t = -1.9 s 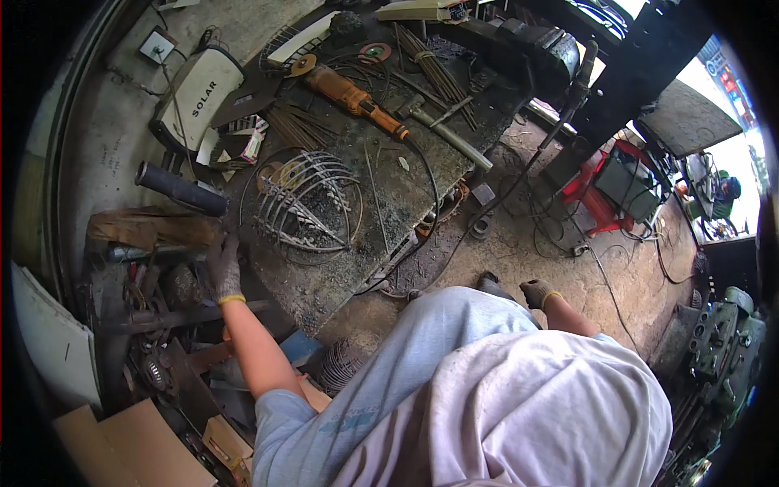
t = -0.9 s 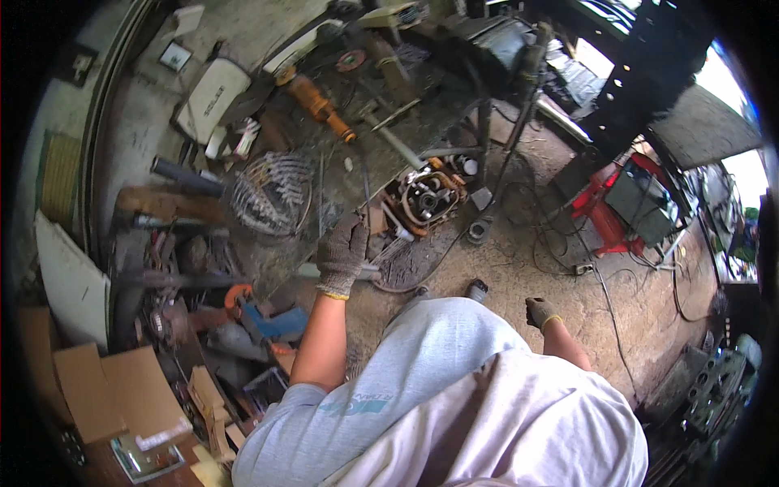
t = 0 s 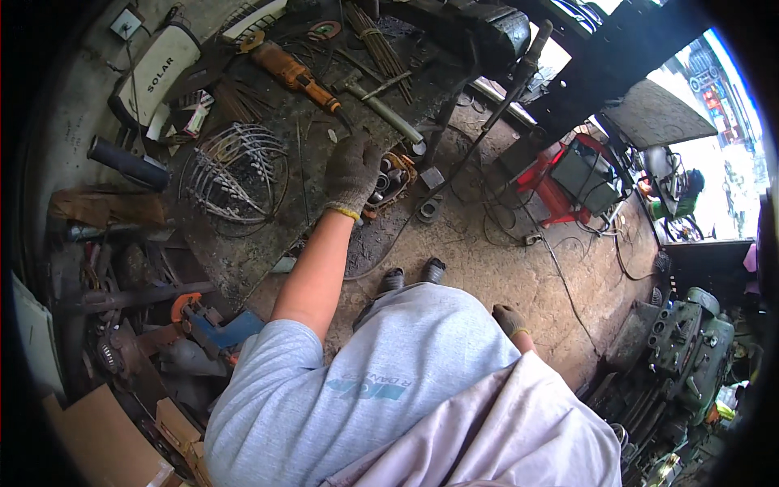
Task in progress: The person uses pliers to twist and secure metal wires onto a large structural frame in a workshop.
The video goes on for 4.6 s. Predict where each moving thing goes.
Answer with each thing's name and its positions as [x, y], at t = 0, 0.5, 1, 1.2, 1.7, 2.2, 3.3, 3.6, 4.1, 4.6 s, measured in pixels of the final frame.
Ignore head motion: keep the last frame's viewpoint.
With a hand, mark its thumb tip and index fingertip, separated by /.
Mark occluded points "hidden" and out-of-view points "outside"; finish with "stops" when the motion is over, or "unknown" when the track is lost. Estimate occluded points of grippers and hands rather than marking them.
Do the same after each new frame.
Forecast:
thin straight metal rod: hidden hidden hidden hidden [323, 90] [339, 77] [343, 77] [338, 85] [332, 87] [330, 91]
left hand: [375, 147]/[368, 141] [363, 143]/[358, 135] [365, 135]/[357, 130] [346, 113]/[341, 109] [347, 118]/[345, 113] [362, 141]/[358, 122] [363, 143]/[362, 123] [360, 140]/[358, 126] [360, 132]/[356, 127] [360, 128]/[357, 123]
right hand: [495, 305]/[491, 308] [497, 314]/[493, 318] [522, 277]/[524, 281] [528, 274]/[530, 278] [521, 270]/[521, 275] [519, 249]/[520, 254] [514, 262]/[513, 268] [511, 264]/[511, 269] [513, 272]/[510, 279] [513, 273]/[510, 278]

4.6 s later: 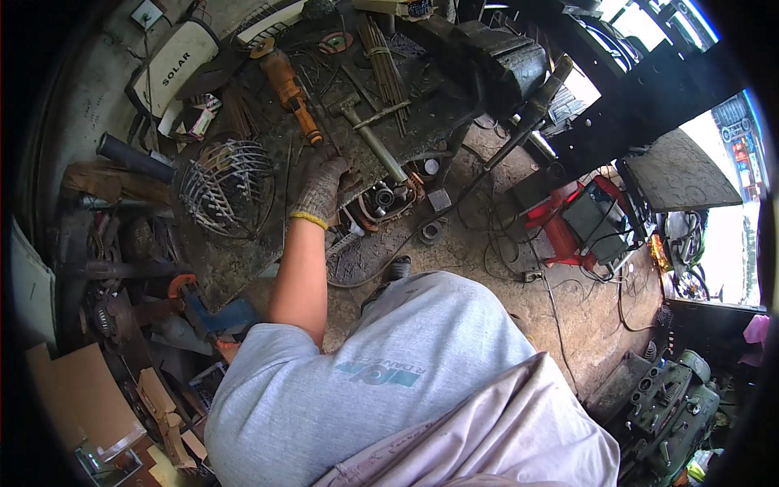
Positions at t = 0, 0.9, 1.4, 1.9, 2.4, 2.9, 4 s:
thin straight metal rod: [321, 116] [324, 142] [324, 142] [324, 142] [324, 142] [324, 142] hidden
bendable steel wire rod: hidden hidden hidden hidden [428, 156] [503, 218] [547, 329]
left hand: [348, 158]/[346, 151] [399, 113]/[396, 108] [378, 113]/[372, 109] [405, 116]/[399, 113] [443, 232]/[446, 219] [457, 250]/[460, 249] [540, 333]/[539, 327]
right hand: [499, 312]/[496, 316] [500, 315]/[497, 322] [495, 322]/[492, 329] [510, 306]/[507, 312] [489, 267]/[487, 264] [474, 228]/[469, 216] [563, 369]/[558, 359]

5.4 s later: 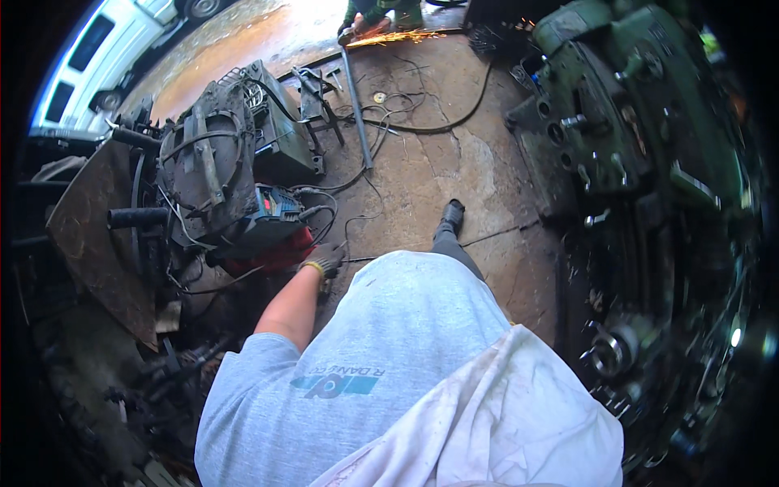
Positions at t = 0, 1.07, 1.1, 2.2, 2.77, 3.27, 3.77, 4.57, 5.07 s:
bendable steel wire rod: hidden [355, 131] [353, 127] hidden hidden hidden hidden [123, 122] [89, 159]
left hand: [342, 250]/[340, 254] [352, 132]/[356, 143] [348, 127]/[353, 136] [283, 45]/[287, 50] [225, 44]/[229, 44] [200, 74]/[203, 77] [178, 85]/[178, 88] [118, 105]/[119, 111] [85, 167]/[86, 171]
right hand: [484, 302]/[491, 307] [485, 78]/[488, 88] [480, 75]/[486, 84] [367, 6]/[373, 13] [286, 2]/[289, 7] [248, 15]/[253, 18] [180, 49]/[183, 47] [117, 106]/[119, 111] [90, 146]/[96, 150]

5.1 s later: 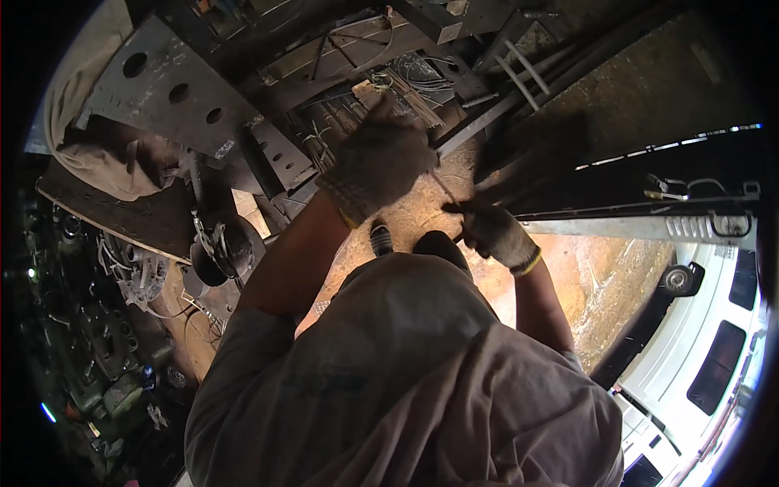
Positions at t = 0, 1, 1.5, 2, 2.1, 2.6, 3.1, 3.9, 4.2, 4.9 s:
bendable steel wire rod: [438, 183] [409, 49] [405, 50] [392, 55] [394, 53] [394, 47] [394, 44] [395, 40] [390, 38] [406, 91]
left hand: [421, 159]/[417, 150] [312, 44]/[304, 40] [315, 41]/[305, 38] [316, 49]/[304, 49] [314, 50]/[304, 48] [321, 47]/[310, 46] [319, 44]/[310, 48] [320, 46]/[311, 50] [315, 36]/[305, 30] [393, 94]/[400, 77]
right hand: [465, 219]/[450, 213] [442, 91]/[428, 86] [437, 77]/[417, 86] [388, 81]/[379, 79] [389, 81]/[379, 76] [380, 68]/[360, 71] [384, 62]/[375, 62] [389, 50]/[375, 55] [391, 62]/[384, 62] [412, 105]/[405, 86]

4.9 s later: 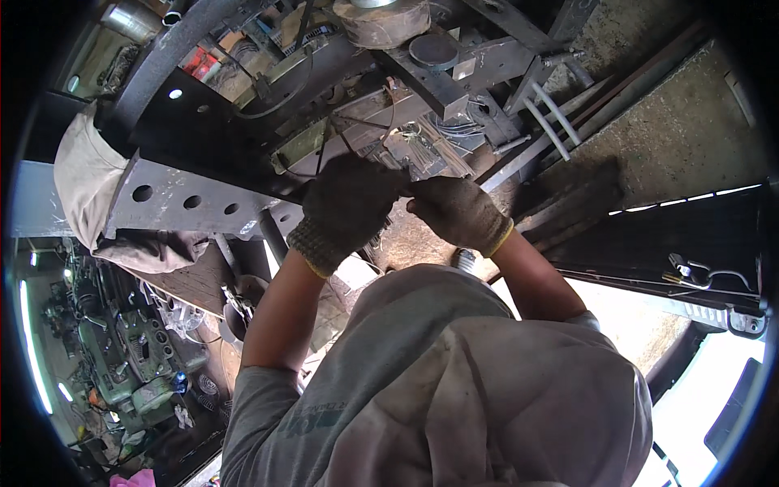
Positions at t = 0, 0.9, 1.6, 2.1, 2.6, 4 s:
bendable steel wire rod: [408, 186] [418, 134] [417, 140] [398, 116] [395, 113] [394, 120]
left hand: [394, 191]/[400, 173] [419, 211]/[409, 212] [407, 214]/[405, 201] [387, 206]/[389, 182] [369, 188]/[372, 165] [362, 176]/[368, 155]
right hand: [414, 202]/[408, 178] [427, 163]/[411, 163] [422, 112]/[382, 120] [367, 147]/[368, 139] [412, 114]/[376, 124] [380, 155]/[365, 145]

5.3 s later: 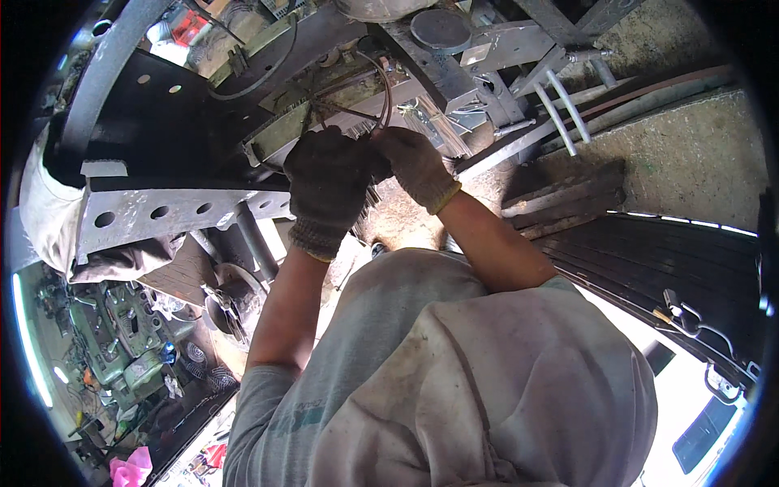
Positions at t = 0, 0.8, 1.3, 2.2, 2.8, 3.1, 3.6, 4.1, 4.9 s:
bendable steel wire rod: [388, 97] [385, 100] [341, 205] [300, 341] [291, 340] [288, 338] [292, 318] [296, 316] hidden
left hand: [364, 164]/[368, 147] [367, 160]/[362, 140] [378, 221]/[364, 197] [283, 367]/[265, 366] [270, 358]/[280, 345] [273, 334]/[265, 323] [268, 325]/[251, 309] [259, 329]/[230, 320] [250, 318]/[237, 318]
right hand: [374, 137]/[366, 149] [367, 142]/[363, 143] [385, 194]/[376, 192] [310, 312]/[315, 319] [297, 322]/[302, 327] [301, 327]/[297, 330] [306, 334]/[302, 327] [307, 331]/[304, 321] [279, 290]/[285, 299]

